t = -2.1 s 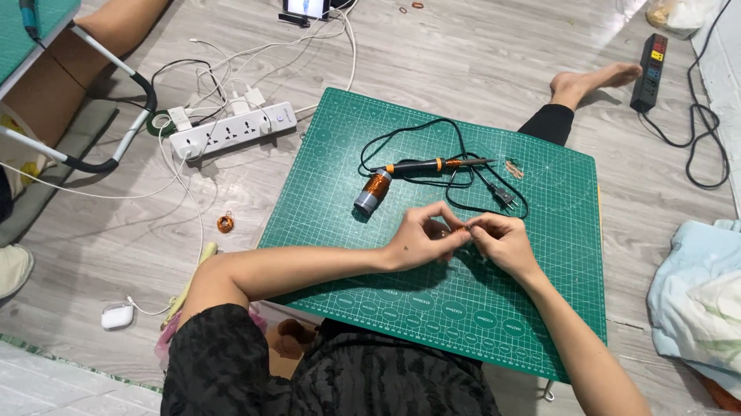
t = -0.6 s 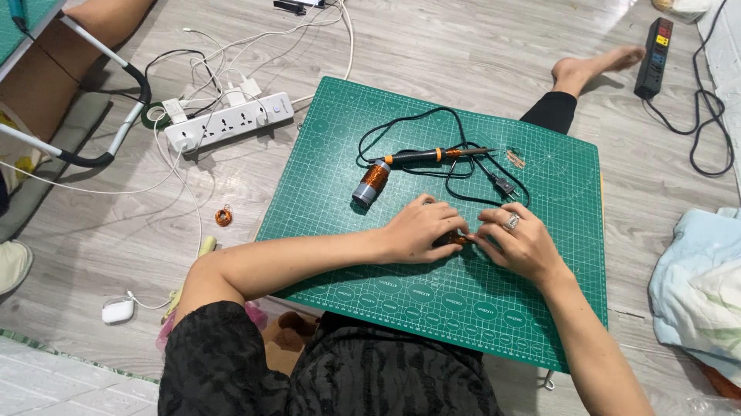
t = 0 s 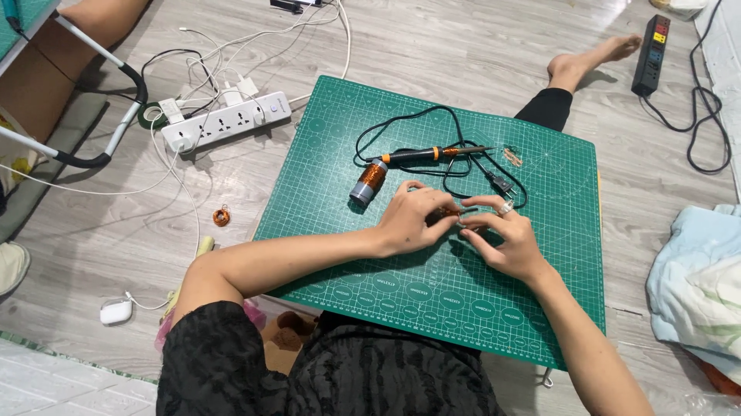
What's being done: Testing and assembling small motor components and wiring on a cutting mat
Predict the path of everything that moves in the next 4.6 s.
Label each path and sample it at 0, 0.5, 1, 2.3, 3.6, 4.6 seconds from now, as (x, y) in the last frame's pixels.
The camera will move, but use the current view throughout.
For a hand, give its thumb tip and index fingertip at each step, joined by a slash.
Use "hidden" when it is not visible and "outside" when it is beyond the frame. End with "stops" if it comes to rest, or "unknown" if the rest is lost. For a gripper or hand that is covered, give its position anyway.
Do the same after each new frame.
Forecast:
copper-wound motor armature with dark core: (438, 215) (438, 217) (440, 242) hidden (436, 218) (439, 205)
left hand: (454, 220)/(455, 212) (460, 223)/(460, 215) (460, 258)/(460, 248) (457, 222)/(453, 227) (449, 214)/(460, 215) (446, 202)/(455, 211)
right hand: (465, 227)/(462, 224) (473, 220)/(465, 218) (469, 236)/(479, 237) (479, 225)/(475, 230) (461, 230)/(455, 227) (455, 228)/(450, 225)

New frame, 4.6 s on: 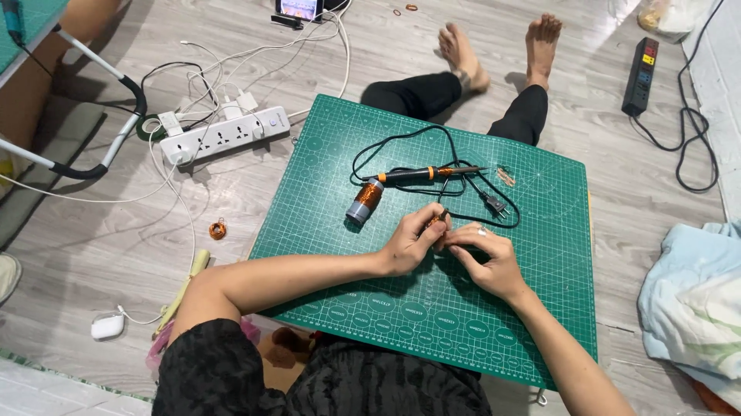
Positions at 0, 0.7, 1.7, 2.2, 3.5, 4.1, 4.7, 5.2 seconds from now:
left hand: (443, 222)/(452, 231) (425, 194)/(438, 213) (414, 179)/(432, 200) (423, 182)/(436, 206) (434, 186)/(445, 212) (437, 187)/(445, 213) (425, 181)/(440, 204) (434, 187)/(444, 214)
right hand: (452, 247)/(447, 244) (442, 252)/(444, 244) (432, 276)/(446, 265) (476, 240)/(465, 236) (479, 251)/(475, 256) (451, 258)/(449, 247) (444, 268)/(428, 271) (511, 240)/(504, 237)

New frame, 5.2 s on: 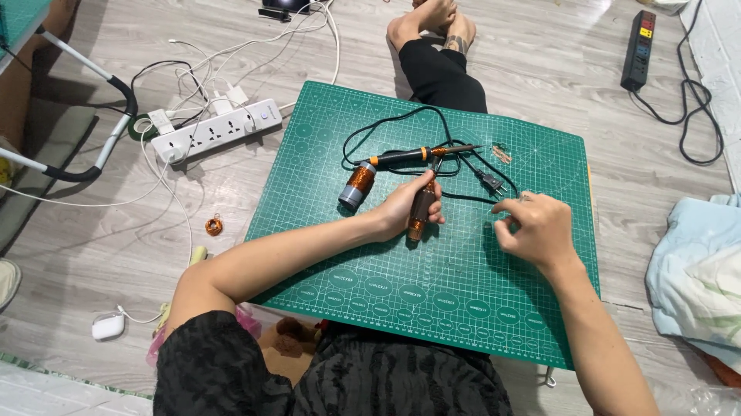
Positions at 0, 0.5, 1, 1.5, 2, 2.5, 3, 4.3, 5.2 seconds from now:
left hand: (426, 166)/(437, 194) (423, 165)/(436, 189) (412, 159)/(428, 183) (419, 163)/(431, 189) (416, 162)/(432, 189) (413, 163)/(429, 187) (416, 164)/(425, 190) (419, 171)/(426, 199) (420, 176)/(428, 202)
right hand: (506, 215)/(500, 213) (448, 224)/(445, 225) (459, 239)/(444, 244) (513, 196)/(537, 219) (442, 225)/(441, 227) (437, 250)/(424, 258) (552, 200)/(546, 201) unknown

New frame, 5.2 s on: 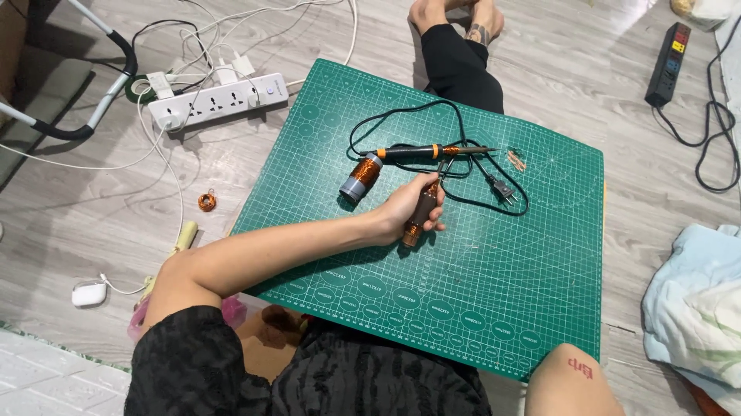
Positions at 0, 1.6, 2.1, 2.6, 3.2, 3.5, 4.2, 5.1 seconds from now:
copper-wound motor armature with dark core: (423, 210) (435, 222) (438, 224) (442, 226) (446, 230) (442, 214) (443, 208) (433, 195)
left hand: (434, 172)/(438, 201) (450, 233)/(442, 219) (453, 235)/(443, 220) (456, 237)/(443, 224) (460, 237)/(447, 225) (459, 225)/(445, 215) (459, 215)/(448, 211) (460, 198)/(451, 196)

